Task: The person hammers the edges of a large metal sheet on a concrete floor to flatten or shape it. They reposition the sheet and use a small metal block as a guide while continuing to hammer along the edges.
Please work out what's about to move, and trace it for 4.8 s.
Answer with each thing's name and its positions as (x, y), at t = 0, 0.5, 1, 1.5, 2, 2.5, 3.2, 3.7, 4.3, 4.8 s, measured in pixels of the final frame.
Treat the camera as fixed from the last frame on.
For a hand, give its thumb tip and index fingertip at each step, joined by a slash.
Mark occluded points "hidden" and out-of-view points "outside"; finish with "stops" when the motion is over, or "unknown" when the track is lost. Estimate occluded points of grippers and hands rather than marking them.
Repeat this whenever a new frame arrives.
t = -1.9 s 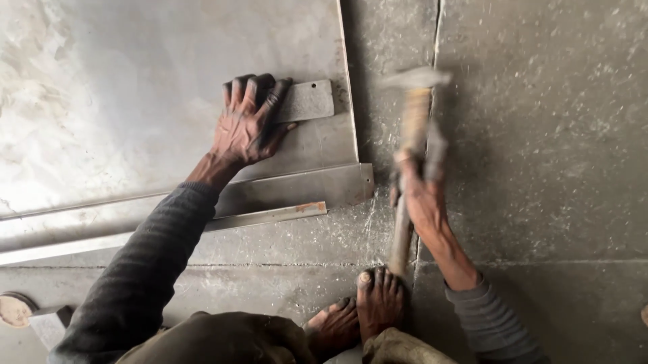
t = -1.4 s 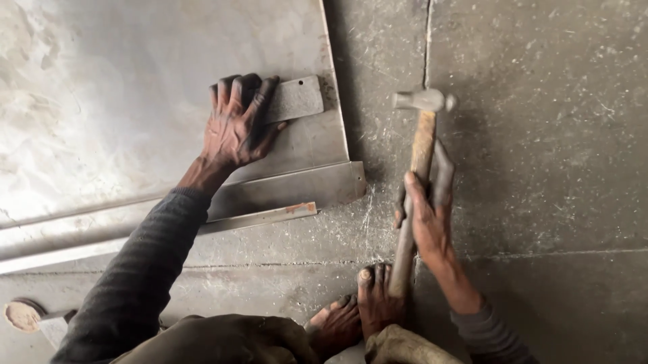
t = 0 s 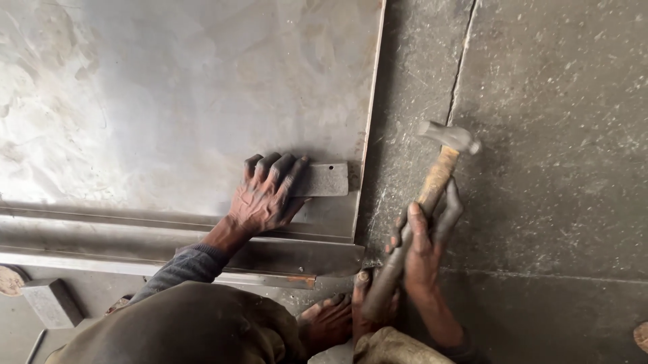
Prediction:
ball-peen hammer with wooden handle: (429, 194) (449, 137) (445, 82) outside (457, 88) (432, 152) (514, 258) (517, 283) (513, 323) (513, 323)
small flat metal block with hole: (312, 180) (312, 174) (310, 177) (313, 174) (303, 59) (299, 64) (337, 56) (508, 176) (426, 187) (391, 183)
large metal sheet with folded edges: (182, 116) (182, 116) (182, 116) (182, 116) (182, 116) (182, 116) (182, 116) (182, 116) (195, 72) (187, 86)
left hand: (305, 199)/(302, 157) (304, 195)/(300, 153) (303, 188)/(300, 146) (299, 193)/(299, 152) (301, 89)/(272, 43) (298, 95)/(271, 49) (347, 91)/(311, 49) (385, 171)/(366, 149) (327, 183)/(310, 168) (327, 186)/(311, 169)
right hand: (400, 210)/(428, 177) (413, 166)/(440, 134) (407, 121)/(411, 111) (415, 58)/(435, 23) (421, 126)/(444, 89) (401, 169)/(424, 132) (492, 255)/(497, 249) (498, 285)/(530, 283) (426, 207)/(446, 177) (379, 190)/(400, 180)

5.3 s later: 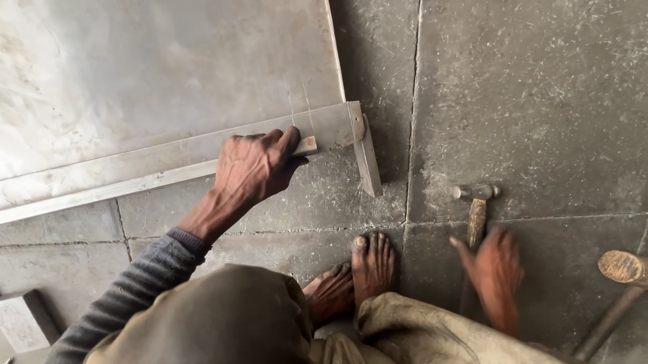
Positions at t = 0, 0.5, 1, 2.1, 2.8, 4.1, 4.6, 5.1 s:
ball-peen hammer with wooden handle: (474, 235) (413, 177) (408, 160) (449, 165) (442, 177) (437, 184) (437, 184) (446, 176)
small flat metal block with hole: (369, 157) (369, 157) (369, 157) (359, 153) (360, 160) (368, 178) (305, 130) (314, 126)
large metal sheet with folded edges: (162, 71) (176, 86) (167, 88) (157, 84) (143, 88) (121, 68) (131, 77) (131, 77)
left hand: (302, 160)/(286, 138) (307, 165)/(287, 146) (304, 162)/(284, 151) (300, 168)/(283, 151) (301, 169)/(281, 155) (292, 166)/(274, 149) (313, 124)/(290, 80) (322, 142)/(310, 85)
right hand: (456, 229)/(495, 216) (428, 195)/(434, 171) (416, 184)/(413, 157) (353, 171)/(371, 142) (436, 195)/(458, 162) (370, 190)/(385, 166) (380, 182)/(382, 172) (413, 200)/(426, 172)

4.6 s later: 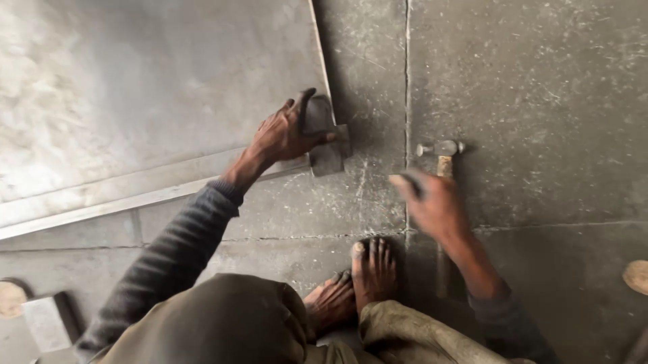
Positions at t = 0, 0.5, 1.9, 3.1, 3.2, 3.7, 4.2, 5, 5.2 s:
ball-peen hammer with wooden handle: (444, 172) (456, 178) (445, 200) (381, 210) (401, 200) (377, 216) (379, 208) (368, 203) (375, 203)
small flat metal block with hole: (323, 135) (332, 132) (321, 142) (319, 145) (320, 146) (316, 144) (313, 147) (309, 153) (310, 151)
left hand: (331, 130)/(311, 89) (340, 147)/(329, 94) (324, 157)/(310, 102) (322, 161)/(308, 107) (323, 160)/(310, 105) (322, 157)/(307, 104) (321, 157)/(307, 106) (313, 154)/(298, 114) (315, 154)/(298, 115)
right hand: (396, 187)/(399, 177) (430, 205)/(444, 178) (381, 234)/(385, 227) (371, 225)/(369, 223) (370, 224)/(370, 219) (358, 242)/(361, 240) (363, 233)/(363, 230) (356, 221)/(360, 211) (358, 227)/(361, 217)

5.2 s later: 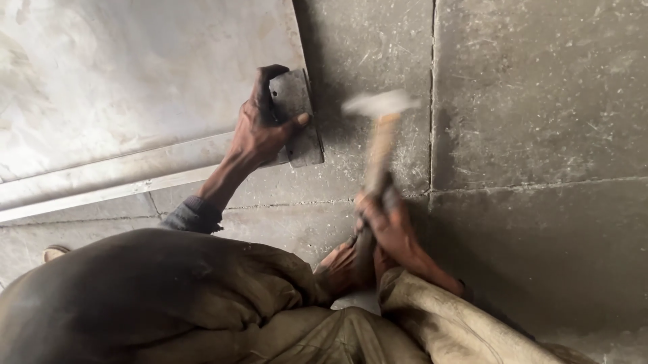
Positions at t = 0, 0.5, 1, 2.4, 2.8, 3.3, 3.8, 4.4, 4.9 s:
ball-peen hammer with wooden handle: (378, 170) (372, 190) (362, 187) (435, 161) (435, 161) (457, 53) (429, 54) (422, 56) (394, 25)
small flat metal block with hole: (297, 115) (297, 113) (292, 104) (371, 55) (357, 70) stops
large metal sheet with folded edges: (142, 73) (142, 73) (142, 73) (136, 11) (107, 26) (124, 36) (127, 27) (151, 13) (139, 22)
left hand: (307, 119)/(283, 74) (310, 115)/(286, 71) (302, 82)/(285, 55) (300, 66)/(281, 54) (300, 67)/(279, 50) (305, 76)/(283, 57) (303, 75)/(281, 57) (305, 72)/(281, 62) (302, 75)/(278, 56)
right hand: (362, 197)/(366, 186) (362, 214)/(364, 211) (357, 210)/(361, 197) (385, 89)/(401, 75) (383, 116)/(409, 96) (441, 95)/(437, 54) (432, 69)/(441, 12) (422, 76)/(425, 37) (428, 52)/(413, 13)

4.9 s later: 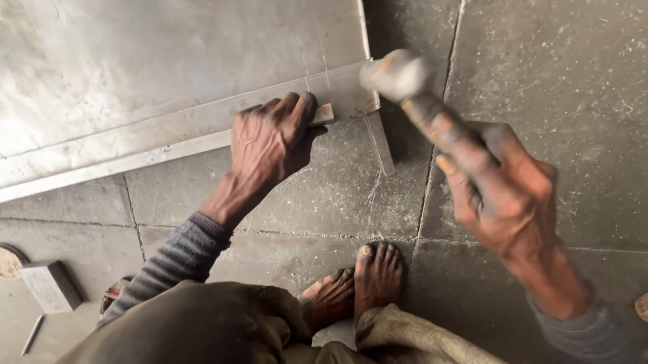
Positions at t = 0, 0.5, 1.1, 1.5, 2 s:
ball-peen hammer with wooden handle: (437, 121) (436, 117) (425, 122) (466, 110) (436, 162)
large metal sheet with folded edges: (177, 61) (167, 62) (161, 62) (163, 33) (165, 14)
right hand: (458, 146)/(455, 114) (449, 137)/(447, 111) (442, 144)/(442, 113) (462, 115)/(473, 68) (441, 155)/(444, 121)

